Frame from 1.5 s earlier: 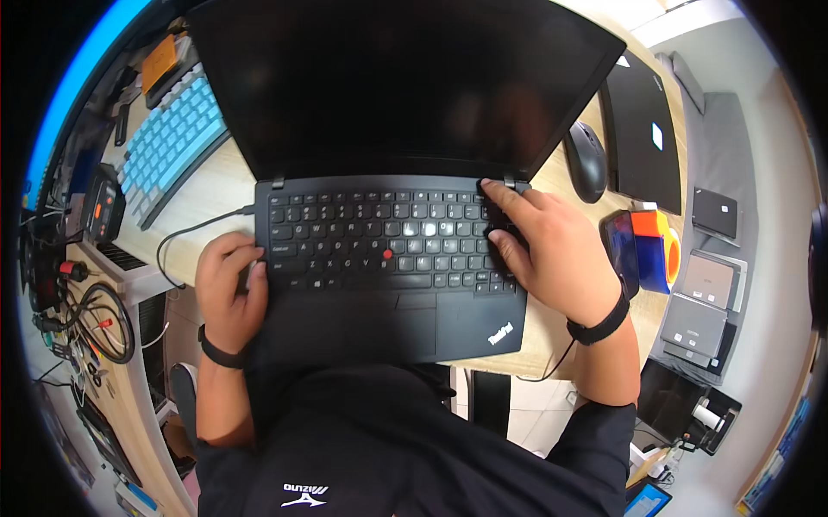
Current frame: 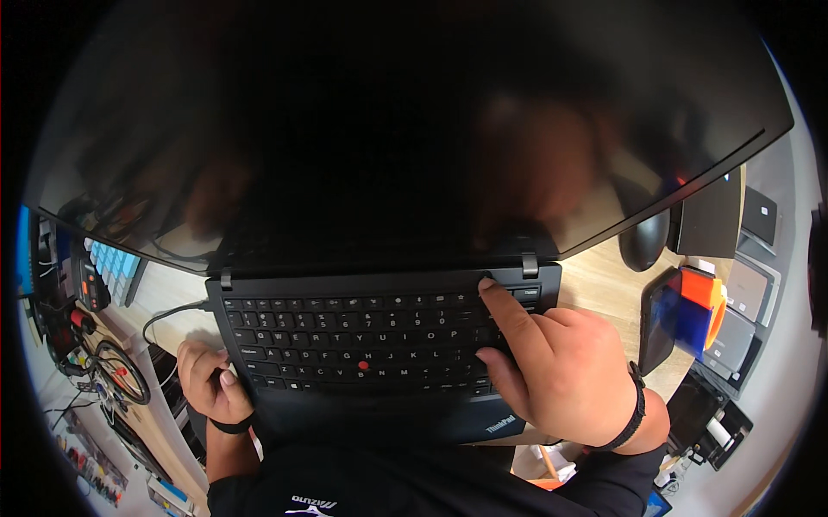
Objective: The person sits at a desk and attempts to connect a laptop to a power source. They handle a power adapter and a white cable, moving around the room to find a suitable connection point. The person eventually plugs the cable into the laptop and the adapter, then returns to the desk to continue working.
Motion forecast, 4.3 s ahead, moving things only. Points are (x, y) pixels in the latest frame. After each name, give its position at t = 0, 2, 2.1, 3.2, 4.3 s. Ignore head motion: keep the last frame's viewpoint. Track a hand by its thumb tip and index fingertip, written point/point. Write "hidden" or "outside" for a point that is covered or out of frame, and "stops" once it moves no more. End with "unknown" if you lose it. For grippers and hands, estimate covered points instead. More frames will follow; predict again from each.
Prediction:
left hand: (230, 369)/(221, 356) (265, 325)/(255, 319) (264, 324)/(254, 318) (233, 346)/(231, 346) (235, 344)/(234, 346)
right hand: (500, 359)/(491, 284) (501, 314)/(512, 236) (501, 315)/(514, 236) (509, 341)/(526, 301) (499, 334)/(505, 260)

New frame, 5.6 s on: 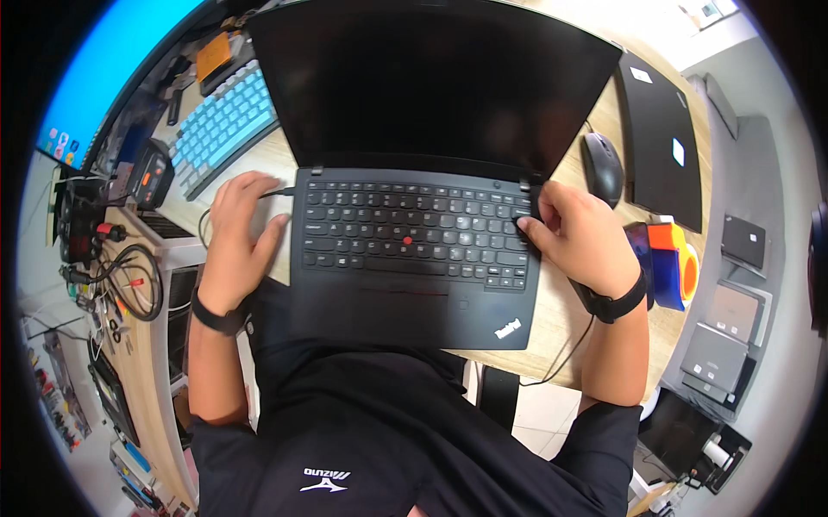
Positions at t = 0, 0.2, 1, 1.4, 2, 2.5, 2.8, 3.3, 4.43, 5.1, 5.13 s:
left hand: (276, 216)/(274, 183) (283, 202)/(289, 176) (278, 301)/(269, 287) (281, 371)/(271, 365) (263, 362)/(253, 354) (273, 357)/(263, 349) stops
right hand: (532, 223)/(558, 223) (530, 228)/(559, 230) (559, 215)/(582, 227) (587, 201)/(587, 207) (601, 202)/(600, 209) (594, 203)/(594, 213) (593, 205)/(596, 218) (592, 202)/(602, 223) (600, 208)/(601, 198) (588, 205)/(598, 224) (586, 204)/(597, 224)

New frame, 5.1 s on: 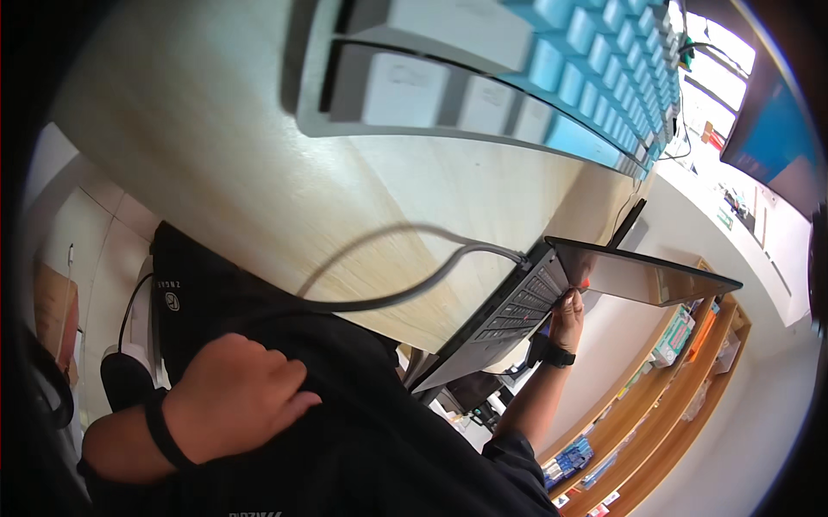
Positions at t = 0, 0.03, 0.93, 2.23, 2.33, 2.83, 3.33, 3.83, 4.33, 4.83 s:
black ThinkPad laptop: (554, 280) (554, 280) (554, 280) (570, 307) (569, 305) (566, 308) (564, 311) (569, 311) (631, 286) (616, 291)
black USB-C charging cable: (395, 299) (395, 299) (395, 299) (346, 154) (360, 151) (402, 121) (176, 116) (171, 99) hidden hidden
left hand: (310, 408)/(279, 394) (316, 416)/(287, 400) (461, 324)/(493, 294) (477, 240)/(478, 222) (477, 241)/(480, 222) (473, 243)/(489, 220) (464, 250)/(469, 231) (494, 257)/(490, 250) (508, 299)/(507, 283) (492, 283)/(503, 262)
right hand: (569, 293)/(562, 300) (569, 292)/(562, 301) (554, 288)/(555, 300) (439, 327)/(498, 281) (438, 328)/(498, 284) (440, 328)/(498, 280) (440, 330)/(501, 281) (439, 331)/(500, 281) (451, 338)/(484, 305) (451, 387)/(445, 358)

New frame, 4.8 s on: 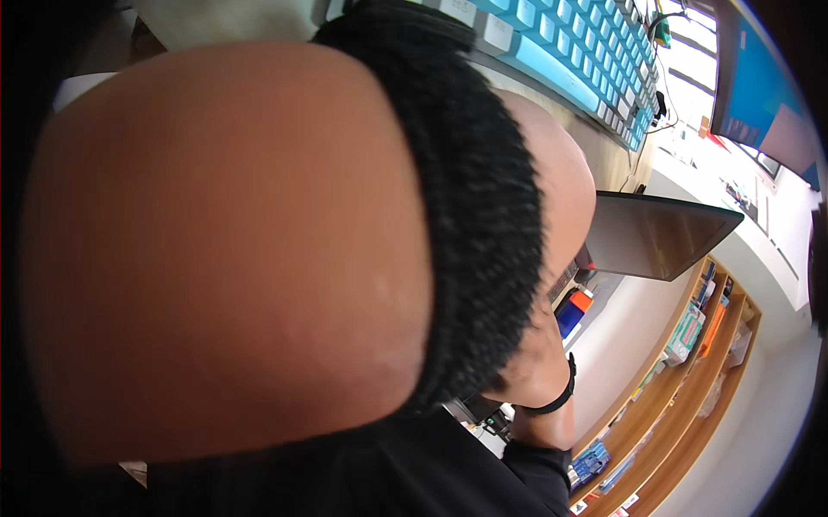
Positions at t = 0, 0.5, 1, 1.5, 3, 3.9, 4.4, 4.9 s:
black ThinkPad laptop: (621, 238) (570, 265) (562, 313) (570, 334) (554, 320) (537, 305) (529, 309) (530, 305)
black USB-C charging cable: hidden hidden (539, 320) (563, 384) (549, 378) (476, 320) (161, 271) (236, 261)
left hand: (496, 220)/(504, 203) (459, 209)/(486, 200) (481, 302)/(484, 291) (507, 368)/(519, 357) (538, 354)/(509, 358) (467, 317)/(417, 311) (429, 315)/(389, 311) (451, 299)/(396, 297)
right hand: (463, 362)/(455, 324) (462, 366)/(448, 350) (483, 428)/(473, 425) (486, 439)/(471, 449) (464, 448)/(462, 443) (425, 438)/(414, 418) (418, 422)/(405, 405) (423, 402)/(407, 388)

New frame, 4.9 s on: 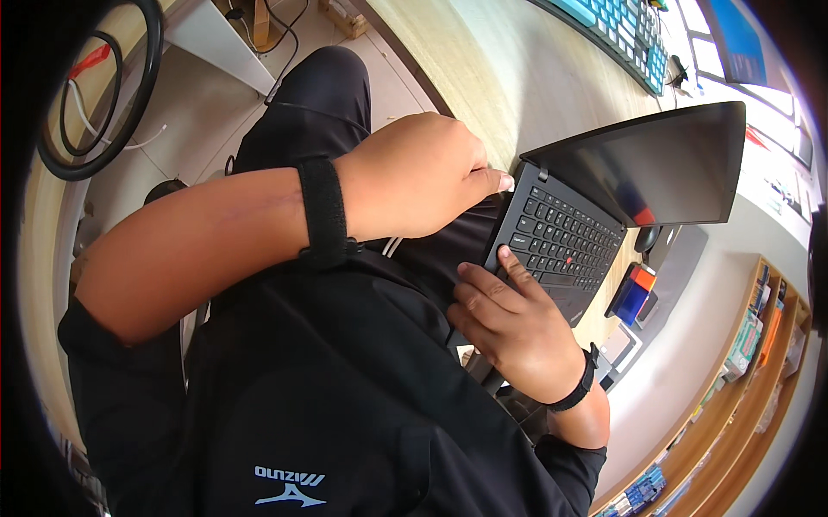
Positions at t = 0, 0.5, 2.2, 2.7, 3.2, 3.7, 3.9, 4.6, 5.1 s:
black ThinkPad laptop: (586, 218) (587, 219) (575, 212) (576, 209) (584, 214) (594, 222) (600, 226) stops
black USB-C charging cable: (310, 109) (326, 114) (357, 108) (357, 105) (349, 102) (350, 100) (356, 101) stops
left hand: (502, 181)/(450, 187) (504, 185)/(453, 186) (488, 197)/(499, 173) (487, 195)/(502, 170) (494, 191)/(505, 171) (503, 194)/(501, 183) (508, 195)/(502, 185) (500, 184)/(495, 176) (497, 187)/(494, 181)
right hand: (476, 335)/(459, 312) (478, 333)/(460, 309) (604, 272)/(606, 259) (603, 270)/(606, 257) (605, 270)/(609, 259) (617, 271)/(615, 261) (618, 269)/(616, 262) stops

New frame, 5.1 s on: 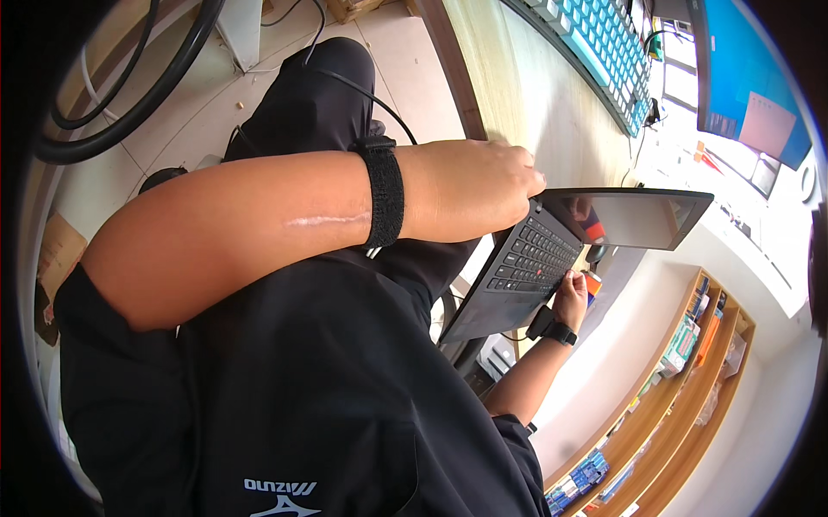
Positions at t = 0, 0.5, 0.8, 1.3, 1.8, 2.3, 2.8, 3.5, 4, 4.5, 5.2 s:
black ThinkPad laptop: (556, 242) (556, 241) (558, 241) (557, 241) (557, 240) (557, 240) (556, 240) (554, 238) (551, 236) (542, 237) (539, 236)
black USB-C charging cable: (375, 100) (357, 109) (367, 110) (370, 116) (373, 117) (372, 117) (364, 112) (342, 114) (355, 115) (368, 113) (389, 115)
left hand: (499, 213)/(495, 207) (490, 223)/(486, 213) (491, 226)/(487, 220) (491, 232)/(488, 227) (487, 234)/(488, 225) (488, 235)/(488, 225) (488, 223)/(482, 215) (495, 212)/(468, 206) (498, 213)/(470, 203) (484, 217)/(491, 203) (494, 219)/(498, 204)

